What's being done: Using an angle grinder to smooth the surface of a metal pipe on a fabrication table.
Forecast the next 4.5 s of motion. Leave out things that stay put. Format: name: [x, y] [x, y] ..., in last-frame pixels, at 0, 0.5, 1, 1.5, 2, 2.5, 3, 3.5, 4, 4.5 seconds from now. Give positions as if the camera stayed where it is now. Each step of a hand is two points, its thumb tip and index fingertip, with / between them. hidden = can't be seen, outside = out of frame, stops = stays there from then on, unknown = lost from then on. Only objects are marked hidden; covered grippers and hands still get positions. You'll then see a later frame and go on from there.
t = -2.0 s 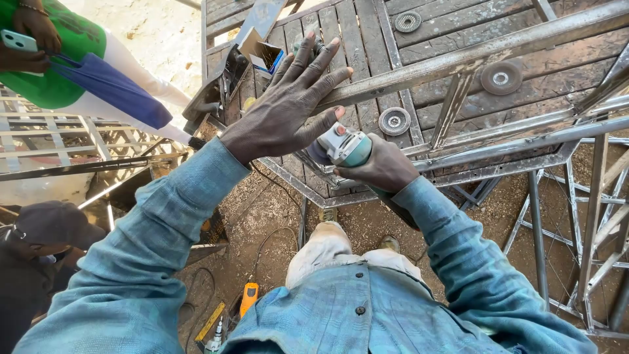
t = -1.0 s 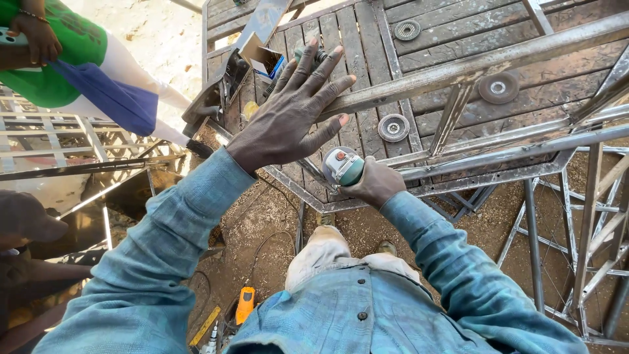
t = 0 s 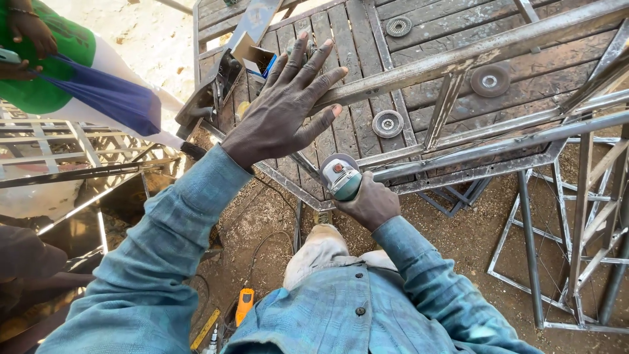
green and silver angle grinder with sanding disc: [344, 182] [345, 184] [345, 184] [395, 200] [434, 261] [436, 300] [430, 274] [396, 252] [308, 188] [284, 174]
welded metal tube frame: [465, 108] [466, 110] [466, 110] [451, 98] [432, 98] [404, 98] [414, 106] [423, 108] [439, 105] [439, 100]
left hand: [339, 112]/[346, 68] [338, 112]/[345, 68] [338, 111]/[344, 68] [273, 94]/[285, 100] [291, 145]/[288, 153] [267, 137]/[272, 141] [289, 154]/[293, 150] [292, 169]/[299, 152] [300, 172]/[305, 158] [299, 170]/[305, 166]
right hand: [329, 198]/[362, 186] [329, 200]/[360, 190] [328, 201]/[362, 191] [369, 218]/[406, 210] [406, 263]/[423, 269] [408, 295]/[429, 304] [399, 262]/[431, 260] [365, 246]/[397, 239] [264, 193]/[313, 173] [248, 191]/[290, 160]

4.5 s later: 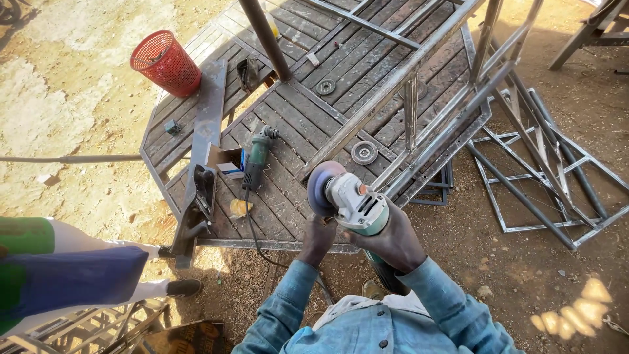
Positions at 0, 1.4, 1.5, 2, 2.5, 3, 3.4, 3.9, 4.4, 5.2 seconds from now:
green and silver angle grinder with sanding disc: [361, 209] [395, 205] [417, 207] [478, 235] [511, 247] [513, 225] [520, 254] [534, 271] [534, 267] [551, 273]
welded metal tube frame: [421, 106] [427, 109] [427, 109] [417, 102] [429, 103] [436, 112] [443, 110] [435, 110] [446, 123] [451, 135]
left hand: [341, 219]/[343, 213] [347, 224]/[347, 212] [348, 224]/[346, 212] [325, 186]/[330, 192] [326, 181]/[328, 199] [338, 192]/[335, 188] [340, 193]/[335, 202] [341, 197]/[343, 206] [338, 225]/[328, 239] [338, 231]/[327, 252]
right hand: [342, 240]/[354, 199] [367, 236]/[385, 198] [382, 232]/[403, 200] [454, 251]/[467, 236] [484, 257]/[500, 240] [484, 243]/[499, 222] [490, 263]/[511, 243] [504, 277]/[521, 266] [504, 273]/[522, 263] [517, 281]/[531, 269]

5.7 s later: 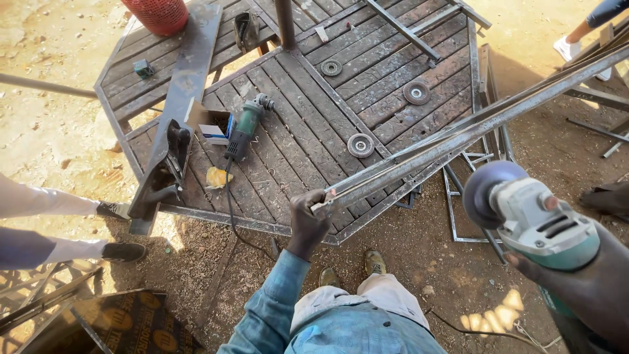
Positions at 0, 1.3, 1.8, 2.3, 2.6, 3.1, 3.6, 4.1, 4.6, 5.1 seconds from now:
green and silver angle grinder with sanding disc: [545, 234] [381, 161] [348, 170] [370, 158] [364, 163] [346, 164] [338, 166] [347, 165] [365, 154] [336, 166]
welded metal tube frame: [462, 133] [438, 126] [438, 126] [440, 121] [438, 123] [436, 125] [435, 127] [437, 126] [437, 121] [434, 122]
left hand: [335, 197]/[334, 207] [320, 181]/[322, 181] [323, 182]/[323, 177] [325, 177]/[319, 188] [325, 178]/[321, 180] [325, 176]/[320, 180] [321, 182]/[323, 174] [323, 177]/[322, 175] [320, 170]/[316, 185] [319, 176]/[320, 170]
right hand: [509, 261]/[518, 231] [376, 211]/[384, 170] [351, 220]/[360, 171] [369, 207]/[371, 171] [369, 213]/[380, 164] [355, 217]/[371, 165] [346, 216]/[368, 161] [355, 218]/[375, 165] [366, 207]/[391, 158] [338, 219]/[362, 161]

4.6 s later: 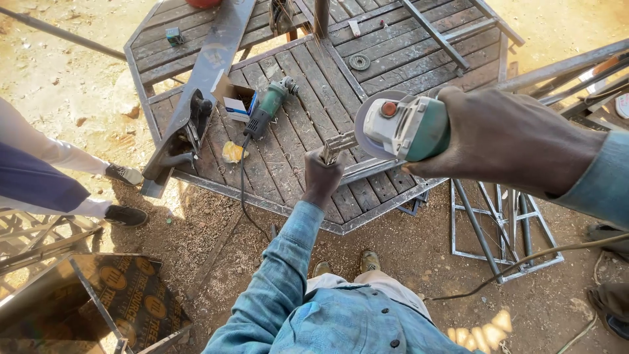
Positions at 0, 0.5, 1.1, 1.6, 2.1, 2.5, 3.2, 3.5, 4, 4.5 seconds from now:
green and silver angle grinder with sanding disc: [413, 128] [380, 137] [445, 127] [453, 119] [398, 121] [439, 111] [425, 114] [420, 112] [496, 103] [529, 88]
welded metal tube frame: [472, 118] [468, 119] [467, 119] [470, 119] [463, 117] [465, 117] [464, 119] [462, 118] stops
left hand: [345, 153]/[340, 167] [343, 159]/[345, 153] [345, 155]/[341, 166] stops
right hand: [406, 179]/[437, 136] [375, 189]/[405, 137] [435, 173]/[453, 131] [445, 162]/[480, 137] [399, 172]/[422, 112] [431, 154]/[448, 96] [424, 161]/[438, 94] [416, 162]/[434, 104] [481, 142]/[528, 113] [508, 128]/[542, 96]

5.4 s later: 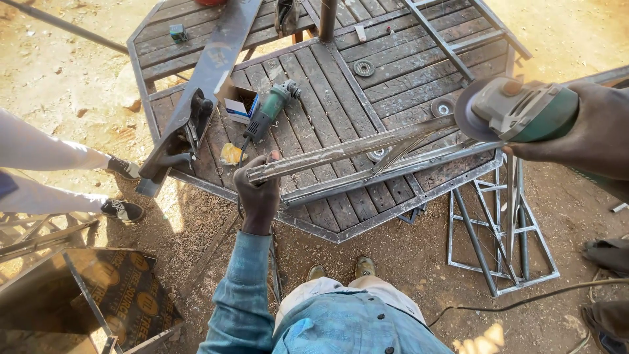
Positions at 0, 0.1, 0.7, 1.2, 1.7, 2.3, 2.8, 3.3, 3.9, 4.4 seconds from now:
green and silver angle grinder with sanding disc: [529, 112] [526, 111] [477, 114] [500, 111] [500, 107] [481, 107] [509, 98] [463, 106] [510, 99] [417, 122]
welded metal tube frame: [432, 146] [429, 145] [414, 150] [418, 146] [422, 144] [417, 145] [421, 141] [415, 145] [414, 142] [414, 150]
left hand: [277, 153]/[274, 184] [276, 153]/[277, 182] [277, 155]/[280, 179] [279, 156]/[282, 180] [280, 154]/[283, 179] [281, 156]/[283, 179] [284, 154]/[287, 179] [286, 156]/[289, 175] stops
right hand: [507, 151]/[516, 106] [504, 151]/[519, 117] [463, 157]/[507, 116] [484, 153]/[529, 116] [480, 146]/[534, 114] [465, 150]/[504, 108] [492, 140]/[536, 98] [448, 150]/[486, 109] [492, 143]/[522, 95] [409, 172]/[442, 127]

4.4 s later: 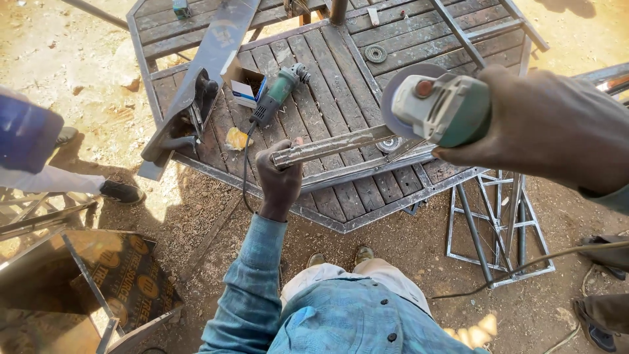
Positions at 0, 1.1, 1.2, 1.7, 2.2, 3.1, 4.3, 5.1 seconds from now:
green and silver angle grinder with sanding disc: [448, 109] [589, 90] [620, 85] outside outside [579, 124] [480, 121] [480, 114]
welded metal tube frame: [437, 140] [457, 131] [466, 127] [506, 131] [512, 135] [431, 150] [405, 154] [407, 147]
left hand: [304, 141]/[307, 159] [306, 140]/[306, 163] [307, 138]/[304, 165] [302, 153]/[313, 142] [389, 140]/[383, 149] [289, 150]/[296, 163] [298, 148]/[296, 164] [300, 137]/[296, 161]
right hand: [437, 162]/[474, 115] [559, 132]/[591, 85] [585, 128]/[612, 73] [622, 177]/outside outside [555, 167]/[581, 123] [468, 173]/[498, 126] [466, 164]/[491, 110]

